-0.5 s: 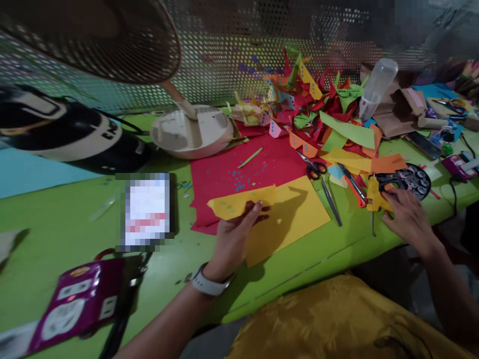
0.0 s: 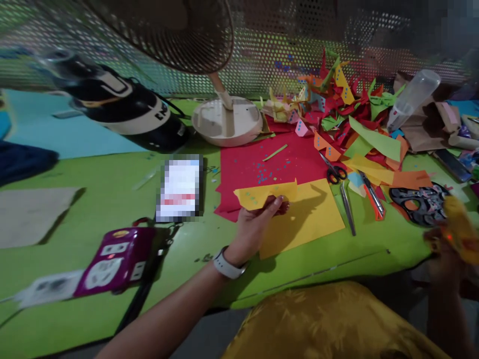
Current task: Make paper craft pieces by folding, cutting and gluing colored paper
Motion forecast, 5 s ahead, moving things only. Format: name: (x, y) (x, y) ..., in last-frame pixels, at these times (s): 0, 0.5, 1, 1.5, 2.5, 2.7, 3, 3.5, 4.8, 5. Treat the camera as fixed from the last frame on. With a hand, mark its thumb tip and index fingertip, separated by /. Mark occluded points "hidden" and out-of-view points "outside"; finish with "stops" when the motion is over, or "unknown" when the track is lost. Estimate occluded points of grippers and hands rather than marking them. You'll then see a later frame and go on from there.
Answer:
yellow hot glue gun: (460, 227) (319, 214) (313, 207) (312, 209) (315, 210) stops
right hand: (439, 233)/(436, 221) (306, 230)/(317, 226) (304, 223)/(324, 225) (303, 222)/(324, 225) (304, 222)/(326, 224) stops

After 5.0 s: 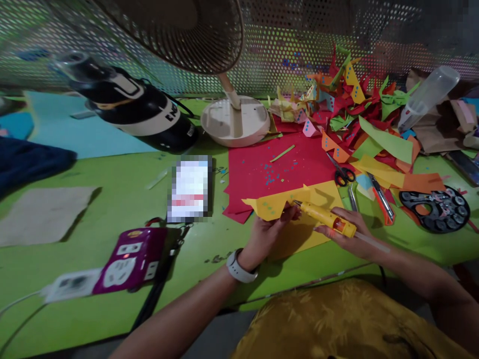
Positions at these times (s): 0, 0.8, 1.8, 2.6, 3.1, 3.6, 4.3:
folded yellow paper with blue dots: (274, 205) (275, 206) (273, 195) (267, 191) (276, 199) (272, 194) (272, 189)
yellow hot glue gun: (328, 218) (329, 219) hidden (408, 214) (409, 219) stops
left hand: (296, 212)/(294, 210) (296, 211)/(293, 212) (293, 204)/(291, 204) (285, 198)/(282, 195) (282, 213)/(276, 207) (283, 207)/(276, 203) (286, 198)/(285, 198)

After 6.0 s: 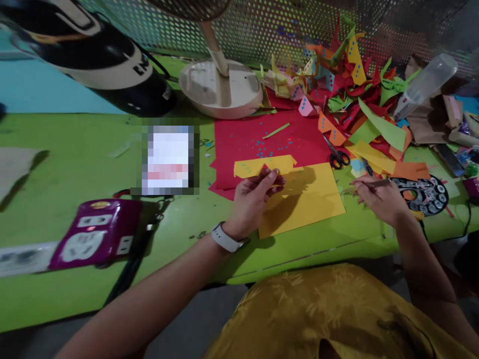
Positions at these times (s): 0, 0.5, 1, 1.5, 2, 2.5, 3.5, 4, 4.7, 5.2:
folded yellow paper with blue dots: (264, 166) (261, 164) (262, 164) (262, 164) (262, 164) (261, 166) (262, 164) (263, 164) (263, 164) (270, 174)
metal tweezers: (372, 183) (327, 184) (322, 186) (320, 188) (320, 185) (330, 185) (326, 180) (327, 179) (322, 181) (328, 189)
left hand: (278, 173)/(277, 174) (276, 171)/(273, 172) (276, 172)/(271, 173) (277, 172)/(272, 174) (277, 172)/(273, 174) (277, 172)/(275, 175) (276, 172)/(273, 174) (277, 171)/(274, 174) (276, 172)/(273, 175) (291, 180)/(288, 186)
right hand: (355, 182)/(351, 187) (311, 185)/(310, 177) (309, 188)/(305, 183) (308, 189)/(303, 184) (311, 187)/(304, 183) (316, 183)/(309, 180) (316, 179)/(311, 175) (317, 179)/(311, 175) (315, 180)/(308, 177) (316, 189)/(308, 178)

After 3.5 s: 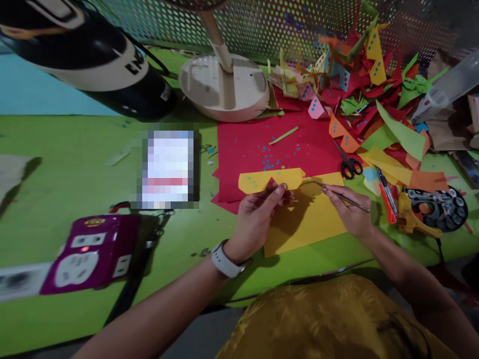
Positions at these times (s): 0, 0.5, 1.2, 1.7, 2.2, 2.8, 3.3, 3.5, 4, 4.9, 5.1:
folded yellow paper with blue dots: (271, 178) (271, 178) (272, 179) (279, 188) (283, 191) (283, 191) stops
metal tweezers: (339, 195) (341, 195) (335, 197) (345, 213) (340, 216) (341, 216) (341, 215) (341, 215) stops
left hand: (286, 188)/(282, 188) (287, 188)/(282, 188) (287, 188)/(282, 188) (302, 197)/(298, 200) (305, 203)/(300, 204) stops
right hand: (328, 193)/(323, 189) (329, 194)/(324, 189) (327, 194)/(319, 191) (329, 209)/(323, 201) (324, 214)/(319, 203) (326, 213)/(317, 205) (325, 212)/(319, 203) (326, 213)/(320, 205) stops

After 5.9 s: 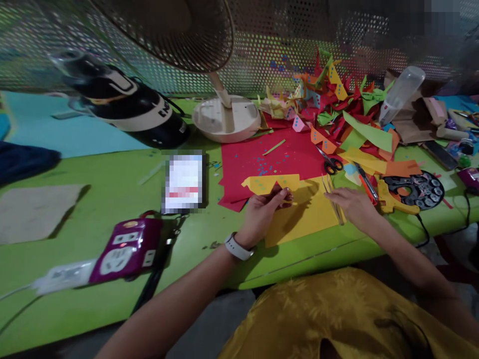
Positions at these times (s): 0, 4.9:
yellow hot glue gun: (389, 199) (321, 198)
right hand: (342, 201)/(324, 196) (316, 207)/(323, 208)

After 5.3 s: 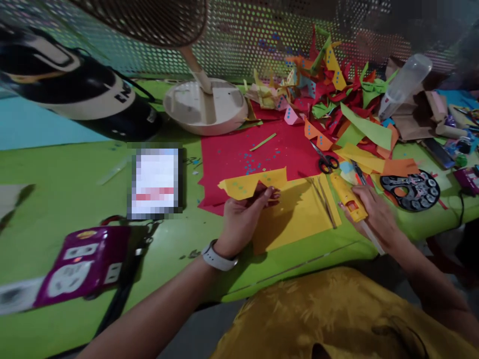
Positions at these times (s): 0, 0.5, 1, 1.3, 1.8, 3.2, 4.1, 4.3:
yellow hot glue gun: (347, 197) (384, 196) stops
metal tweezers: (323, 201) (323, 201) (323, 201) (325, 198) (341, 190) (322, 183) stops
right hand: (348, 207)/(345, 193) (387, 205)/(387, 190) (358, 213)/(362, 211) (333, 216)/(339, 220) (348, 199)/(347, 190) (310, 185)/(310, 186) (315, 186)/(312, 183) (315, 186)/(311, 183)

